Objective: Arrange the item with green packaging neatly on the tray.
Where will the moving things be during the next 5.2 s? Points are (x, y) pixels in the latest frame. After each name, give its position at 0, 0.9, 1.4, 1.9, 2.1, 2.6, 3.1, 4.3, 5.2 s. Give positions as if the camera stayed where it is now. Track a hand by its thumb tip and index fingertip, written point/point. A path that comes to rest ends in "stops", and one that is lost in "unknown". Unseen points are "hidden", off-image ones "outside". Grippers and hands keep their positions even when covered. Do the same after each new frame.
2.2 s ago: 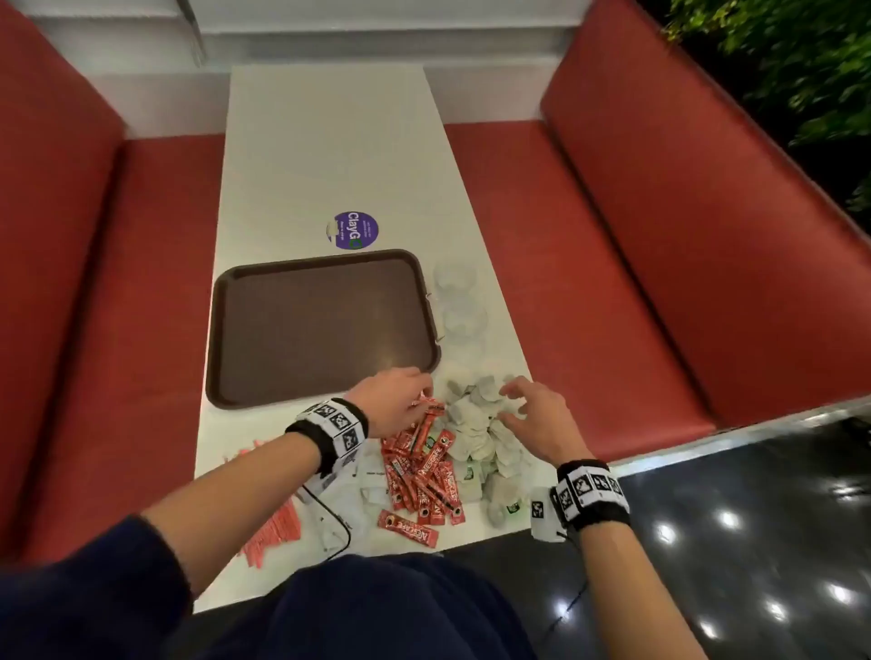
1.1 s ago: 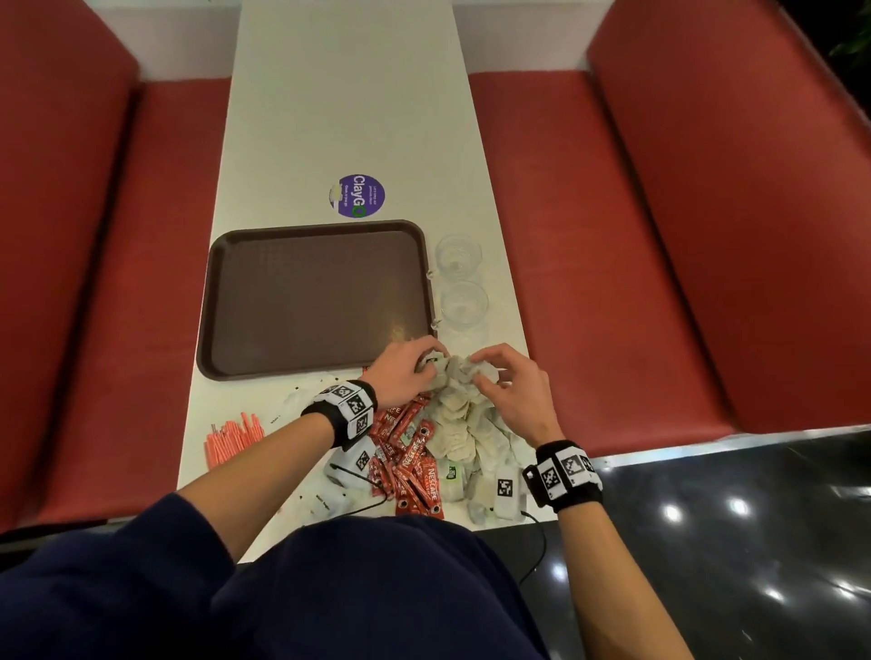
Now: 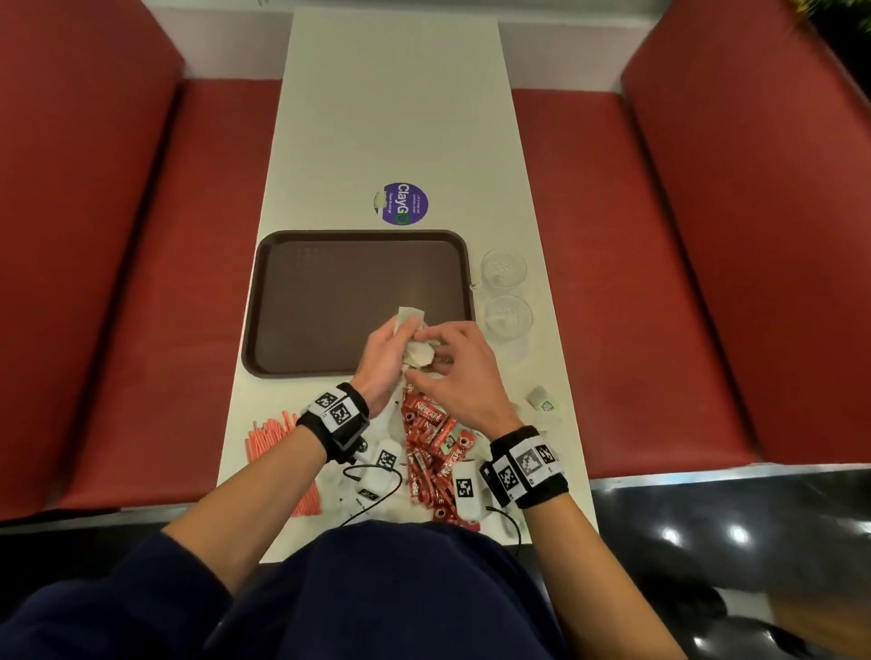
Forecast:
bunch of green-tagged tea bags: (414, 340) (269, 291) (229, 286) (214, 276) (212, 274) (210, 267) (224, 271) (210, 291) (212, 283)
green-tagged tea bag: hidden hidden hidden hidden hidden hidden (257, 236) (305, 240) (289, 231)
left hand: (417, 319)/(428, 325) (280, 265)/(286, 268) (232, 257)/(235, 263) (217, 259)/(219, 254) (219, 263)/(218, 251) (223, 254)/(212, 243) (237, 255)/(236, 247) (218, 271)/(217, 271) (213, 257)/(218, 260)
right hand: (408, 371)/(416, 337) (284, 239)/(285, 238) (277, 226)/(277, 224) (279, 228)/(279, 227) (283, 226)/(283, 223) (230, 223)/(243, 238) (267, 226)/(272, 224) (312, 240)/(319, 234) (286, 234)/(293, 228)

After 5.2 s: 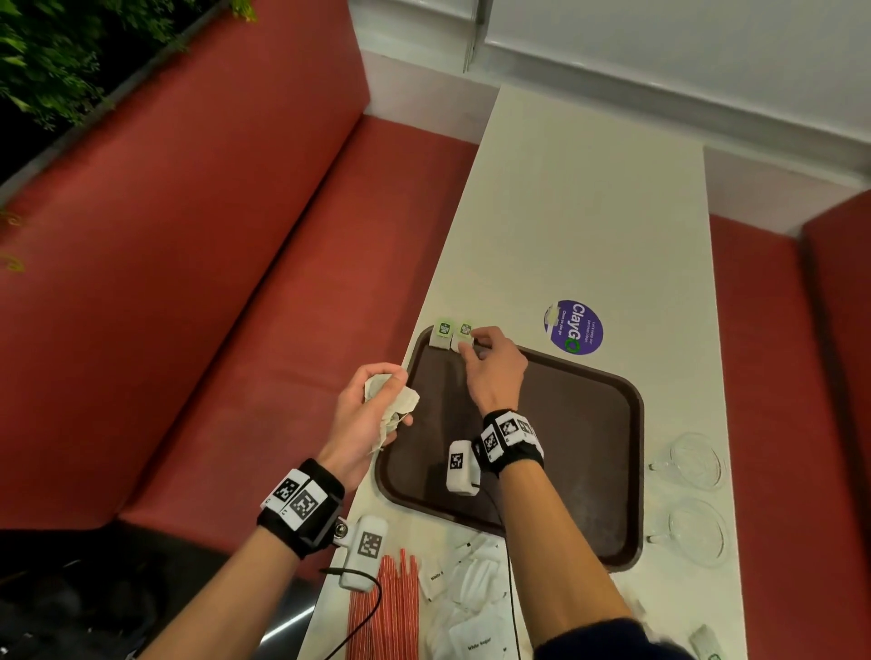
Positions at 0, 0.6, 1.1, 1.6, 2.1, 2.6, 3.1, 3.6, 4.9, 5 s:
bunch of green-tagged tea bags: (392, 400) (425, 441) (426, 448) (406, 423) (386, 427) (401, 413) (418, 435) (424, 459) (383, 415) (382, 414)
green-tagged tea bag: hidden hidden (472, 431) (501, 364) (484, 340) stops
green-tagged tea bag: hidden hidden hidden hidden hidden hidden hidden (464, 441) (437, 343) (438, 343)
left hand: (405, 373)/(404, 372) (443, 409)/(446, 428) (459, 442)/(459, 445) (435, 402)/(434, 406) (396, 392)/(403, 387) (413, 402)/(414, 372) (436, 432)/(445, 408) (442, 417)/(458, 431) (402, 396)/(403, 397) (401, 394)/(403, 395)
right hand: (461, 342)/(470, 336) (453, 446)/(458, 440) (474, 435)/(483, 413) (499, 379)/(513, 376) (487, 353)/(496, 350) (484, 346)/(486, 344) (430, 480)/(432, 470) (490, 430)/(494, 417) (445, 354)/(446, 355) (445, 352)/(447, 354)

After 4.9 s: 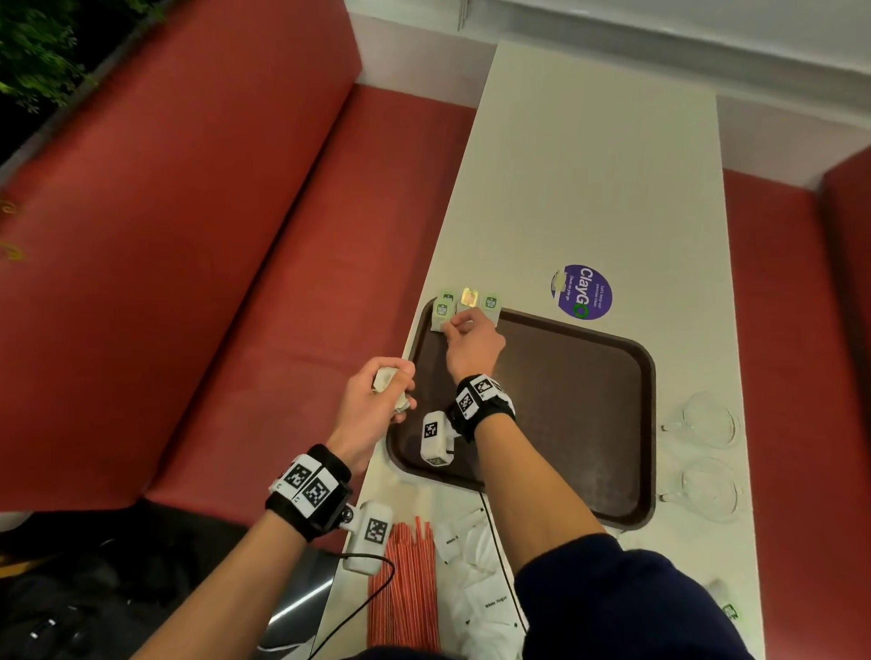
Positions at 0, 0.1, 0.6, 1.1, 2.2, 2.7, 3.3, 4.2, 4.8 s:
bunch of green-tagged tea bags: (391, 386) (390, 386) (391, 380) (411, 383) (433, 475) (425, 425) (406, 384) (423, 382) (416, 405)
green-tagged tea bag: hidden hidden hidden hidden (488, 438) (491, 366) (465, 317) stops
left hand: (409, 367)/(410, 368) (408, 365)/(410, 366) (398, 356)/(406, 353) (422, 373)/(427, 360) (468, 453)/(477, 448) (451, 394)/(452, 382) (411, 355)/(416, 353) (437, 379)/(440, 360) (451, 396)/(451, 399)
right hand: (451, 325)/(452, 326) (451, 323)/(453, 325) (444, 325)/(446, 323) (446, 402)/(429, 371) (518, 426)/(518, 422) (496, 378)/(498, 379) (477, 326)/(481, 325) (456, 397)/(454, 372) (481, 393)/(487, 381)

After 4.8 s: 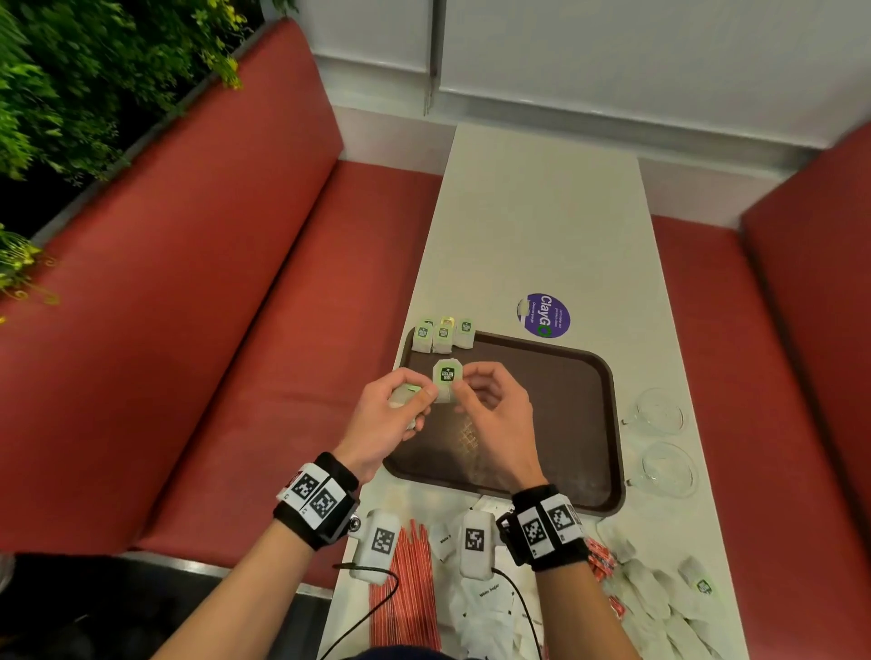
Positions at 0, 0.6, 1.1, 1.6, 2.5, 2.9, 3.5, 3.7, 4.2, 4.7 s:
bunch of green-tagged tea bags: (406, 399) (395, 403) (392, 392) (394, 391) (406, 414) (419, 475) (414, 469) (410, 456) (383, 425) (364, 405)
green-tagged tea bag: (446, 378) (478, 350) (465, 344) stops
green-tagged tea bag: hidden hidden hidden hidden hidden hidden (468, 444) (456, 443) (451, 375) (422, 347)
left hand: (434, 388)/(434, 392) (398, 406)/(409, 382) (404, 396)/(403, 367) (406, 393)/(405, 367) (429, 418)/(422, 390) (447, 464)/(436, 448) (452, 460)/(449, 461) (446, 448)/(444, 453) (383, 429)/(390, 403) (369, 421)/(368, 384)
right hand: (459, 385)/(463, 375) (485, 353)/(493, 352) (476, 346)/(479, 345) (461, 350)/(469, 347) (464, 431)/(445, 397) (451, 474)/(449, 466) (468, 467)/(481, 451) (457, 470)/(478, 461) (456, 389)/(462, 385) (431, 359)/(432, 356)

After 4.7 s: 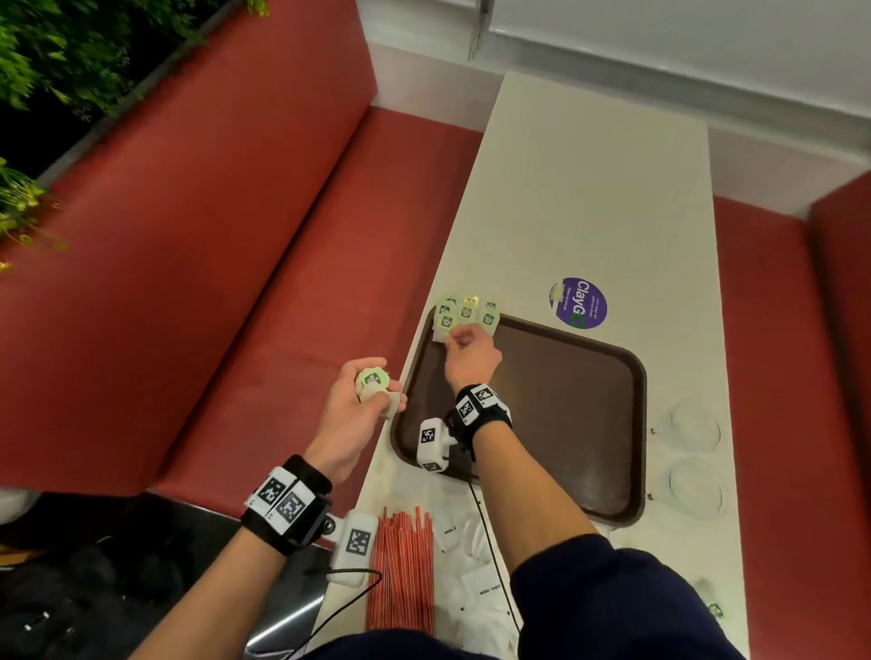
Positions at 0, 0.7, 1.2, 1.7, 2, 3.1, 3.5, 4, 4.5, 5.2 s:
bunch of green-tagged tea bags: (377, 389) (382, 378) (394, 371) (398, 373) hidden hidden hidden hidden hidden hidden
green-tagged tea bag: hidden hidden (421, 380) (439, 358) (450, 358) (462, 327) stops
green-tagged tea bag: hidden hidden hidden hidden (412, 375) (387, 371) (407, 365) (421, 363) (455, 348) (485, 335)
left hand: (381, 406)/(384, 367) (393, 387)/(387, 353) (406, 362)/(400, 347) (431, 362)/(435, 362) (448, 365)/(449, 366) (399, 374)/(400, 364) (418, 369)/(407, 359) (430, 369)/(428, 357) (438, 364)/(436, 354) (403, 383)/(411, 360)
right hand: (452, 341)/(453, 337) (448, 330)/(447, 326) (428, 387)/(440, 377) (452, 382)/(430, 376) (462, 379)/(459, 375) (470, 333)/(472, 335) (456, 317)/(455, 332) (437, 358)/(435, 360) (468, 351)/(471, 349) (488, 331)/(493, 332)

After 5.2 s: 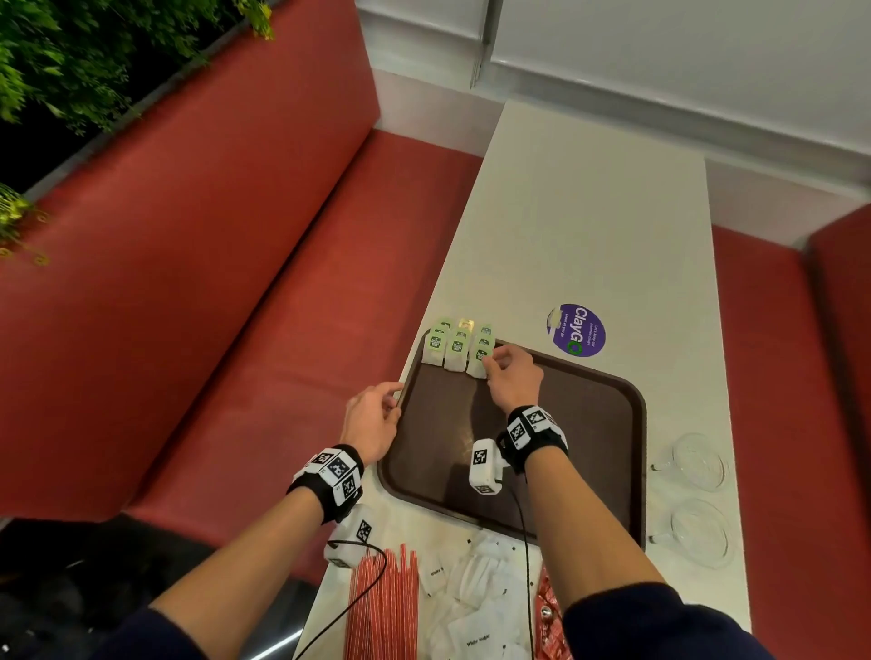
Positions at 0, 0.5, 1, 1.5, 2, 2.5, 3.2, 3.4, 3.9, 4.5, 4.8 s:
bunch of green-tagged tea bags: hidden hidden hidden hidden outside outside outside outside (655, 640) (560, 552) (559, 517)
left hand: (393, 410)/(402, 385) (392, 411)/(402, 386) (394, 409)/(401, 385) (481, 560)/(492, 564) outside outside outside/(670, 657) outside/(662, 633) (661, 659)/(655, 638) (535, 553)/(518, 539) (508, 480)/(504, 481)
right hand: (483, 357)/(488, 358) (472, 365)/(487, 354) (497, 360)/(503, 355) (581, 560)/(580, 554) outside outside outside outside outside/(659, 644) (569, 567)/(566, 557) (570, 532)/(571, 528)

